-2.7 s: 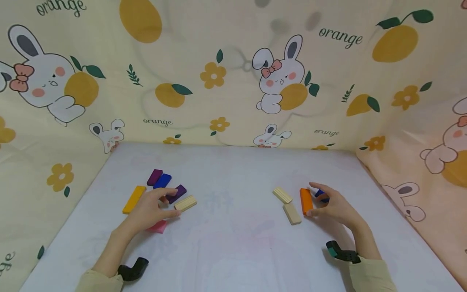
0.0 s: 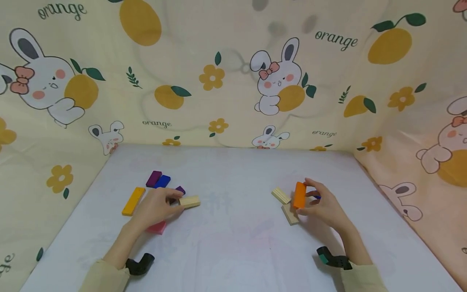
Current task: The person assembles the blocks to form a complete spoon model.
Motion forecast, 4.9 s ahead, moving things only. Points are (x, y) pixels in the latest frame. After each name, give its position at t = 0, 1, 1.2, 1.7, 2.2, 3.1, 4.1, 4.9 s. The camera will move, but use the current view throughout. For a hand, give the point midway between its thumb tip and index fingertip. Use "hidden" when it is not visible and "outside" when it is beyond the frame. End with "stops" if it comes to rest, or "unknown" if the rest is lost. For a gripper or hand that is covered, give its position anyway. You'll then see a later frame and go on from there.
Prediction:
light wooden block: (190, 202) (227, 191) (228, 191) (231, 188) stops
long orange block: (300, 195) (253, 210) (252, 210) (246, 211) (237, 208) stops
left hand: (189, 202) (225, 190) (225, 188) (229, 186) (231, 184) (232, 185) (231, 185) (240, 196)
right hand: (304, 194) (258, 210) (257, 209) (252, 209) (243, 207) (241, 205) (239, 206) (251, 200)

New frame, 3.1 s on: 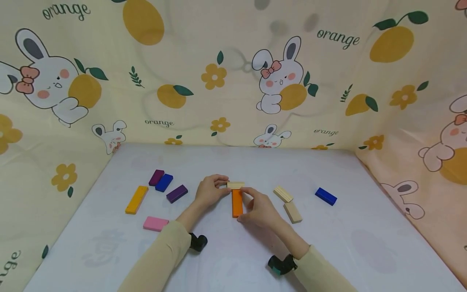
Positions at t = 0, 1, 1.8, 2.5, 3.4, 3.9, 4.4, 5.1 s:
left hand: (234, 184) (233, 183) (242, 195) (242, 198) stops
right hand: (244, 204) (241, 204) (253, 199) (287, 198) (302, 207) (301, 209) stops

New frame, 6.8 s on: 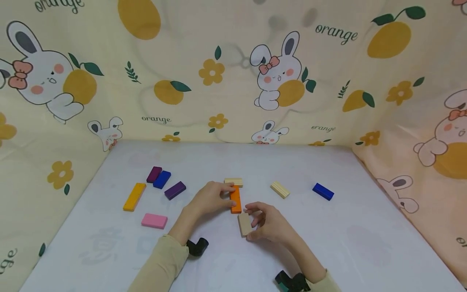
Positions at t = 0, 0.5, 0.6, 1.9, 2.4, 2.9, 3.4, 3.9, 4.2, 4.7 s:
right hand: (250, 222) (245, 220) (245, 220) (243, 219) (244, 219) (248, 215) (287, 189) (285, 187) stops

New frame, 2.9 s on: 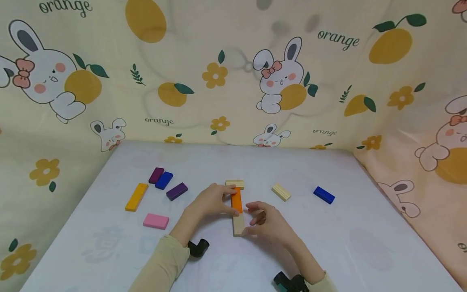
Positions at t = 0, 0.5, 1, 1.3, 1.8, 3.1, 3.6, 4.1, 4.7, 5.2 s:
striped light wooden block: (281, 192) (281, 192) (281, 192) (281, 192) (281, 192) (279, 191) (270, 209) (256, 242) (248, 252) (244, 250)
right hand: (250, 217) (288, 191) (287, 190) (286, 190) (284, 191) (282, 189) (273, 207) (259, 238) (251, 248) (249, 247)

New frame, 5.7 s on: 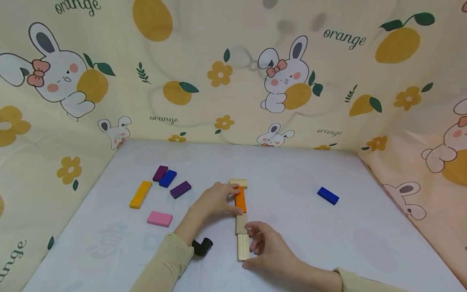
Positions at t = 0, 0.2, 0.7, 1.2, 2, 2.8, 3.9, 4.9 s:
left hand: (246, 201) (246, 203) (246, 203) (246, 204) (246, 204) (247, 203) (247, 204) (151, 187)
right hand: (249, 245) (248, 245) (249, 246) (249, 245) (252, 226) (246, 221) stops

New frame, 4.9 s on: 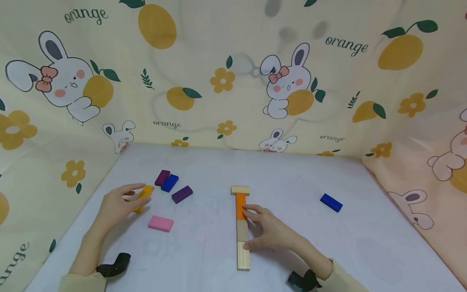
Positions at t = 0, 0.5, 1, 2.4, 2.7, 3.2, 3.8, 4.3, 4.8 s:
long yellow block: (144, 199) (143, 198) (141, 198) (223, 177) (228, 180) (235, 179) (239, 182) stops
left hand: (153, 191) (148, 199) (143, 201) (223, 178) (229, 179) (233, 179) (236, 181) stops

